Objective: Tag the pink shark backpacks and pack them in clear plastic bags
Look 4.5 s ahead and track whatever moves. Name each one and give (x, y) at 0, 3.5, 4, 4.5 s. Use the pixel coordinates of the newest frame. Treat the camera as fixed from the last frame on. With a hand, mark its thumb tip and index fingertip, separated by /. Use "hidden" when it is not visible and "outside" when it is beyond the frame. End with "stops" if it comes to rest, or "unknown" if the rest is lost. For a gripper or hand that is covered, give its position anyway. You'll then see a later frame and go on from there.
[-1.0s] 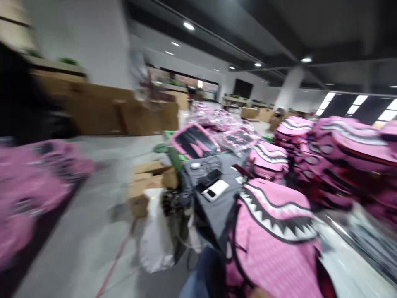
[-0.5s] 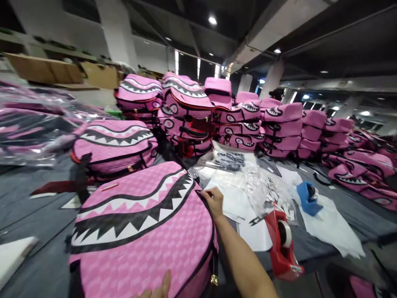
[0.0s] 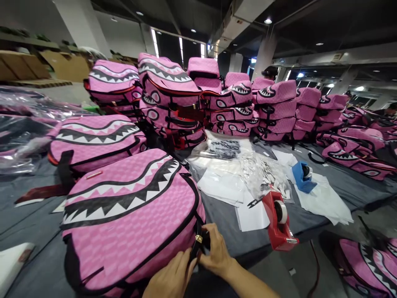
pink shark backpack: (133, 223) (120, 227) stops
translucent white wrapping sheet: (252, 217) (248, 210) (212, 271) outside
right hand: (202, 242)/(201, 230) (246, 211)/(246, 214) (211, 264)/(210, 244) (175, 271)/(179, 269)

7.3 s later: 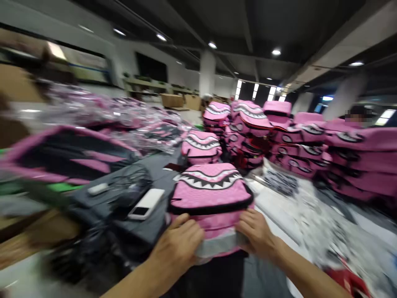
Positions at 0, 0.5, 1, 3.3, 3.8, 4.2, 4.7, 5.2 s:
pink shark backpack: (211, 203) (222, 205) (211, 205) stops
translucent white wrapping sheet: (218, 245) (232, 241) (224, 254) (213, 283) (229, 269) (219, 283) (246, 262) (249, 256)
left hand: (210, 244)/(203, 246) (210, 242)/(204, 247) (199, 253)/(211, 257) outside (223, 282)/(219, 295) (220, 281)/(220, 292) (236, 277)/(234, 282) (243, 266)/(238, 276)
right hand: (235, 242)/(237, 239) (241, 244)/(241, 235) (242, 237)/(240, 245) (231, 283)/(234, 285) (227, 272)/(234, 266) unknown

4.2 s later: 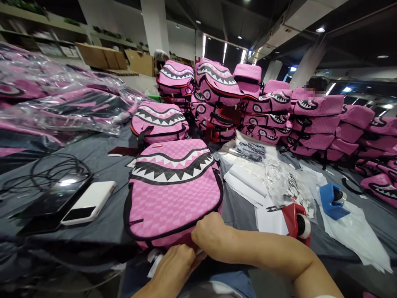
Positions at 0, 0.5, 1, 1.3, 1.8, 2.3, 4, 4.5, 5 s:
translucent white wrapping sheet: (197, 252) (221, 227) (223, 222) (210, 238) (200, 238) (209, 236) hidden hidden (221, 225)
left hand: (197, 251)/(199, 258) (213, 241)/(211, 246) (218, 232)/(214, 240) (190, 244)/(201, 238) (168, 245)/(183, 241) (197, 240)/(205, 231) unknown

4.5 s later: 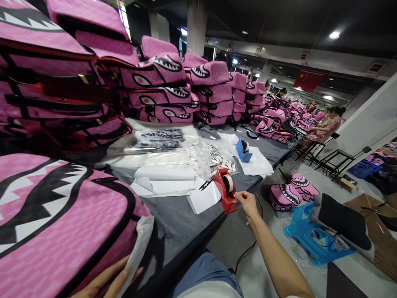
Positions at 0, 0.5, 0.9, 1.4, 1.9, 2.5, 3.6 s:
translucent white wrapping sheet: hidden (135, 254) (133, 259) (139, 250) (137, 249) (131, 257) (129, 263)
right hand: (234, 191)/(235, 197) (218, 218)/(219, 227) (144, 262)/(151, 267) (130, 271)/(134, 272) (139, 266)/(135, 270) (155, 253)/(146, 252) (166, 248)/(149, 250)

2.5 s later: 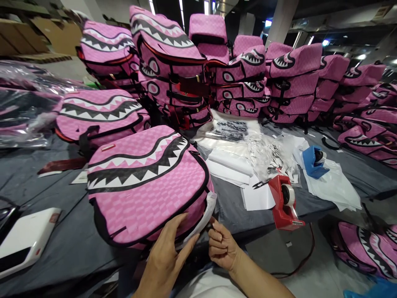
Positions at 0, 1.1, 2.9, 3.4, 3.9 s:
pink shark backpack: (149, 186) (149, 186) hidden hidden (109, 210)
translucent white wrapping sheet: hidden hidden (253, 197) (253, 197) (255, 213)
left hand: (193, 234)/(187, 215) (185, 232)/(191, 218) unknown
right hand: (214, 228)/(208, 222) (221, 229)/(210, 221) (252, 192)/(250, 196) (247, 201)/(249, 205) (245, 207)/(248, 212)

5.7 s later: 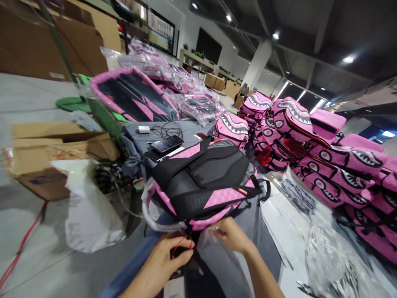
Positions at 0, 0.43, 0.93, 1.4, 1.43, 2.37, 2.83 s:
translucent white wrapping sheet: (222, 265) (237, 274) (198, 233) (204, 256) (204, 257) (197, 235) (191, 230)
hang tag with barcode: (177, 283) (208, 267) (209, 257) (206, 256) (206, 256) (199, 253) hidden
left hand: (191, 249)/(192, 248) (209, 240)/(207, 247) (196, 250)/(204, 246) unknown
right hand: (208, 230)/(206, 238) (209, 247)/(213, 252) (202, 220)/(208, 228) (203, 221)/(206, 227) (203, 222)/(205, 226) (208, 211)/(204, 221) (202, 230)/(196, 222)

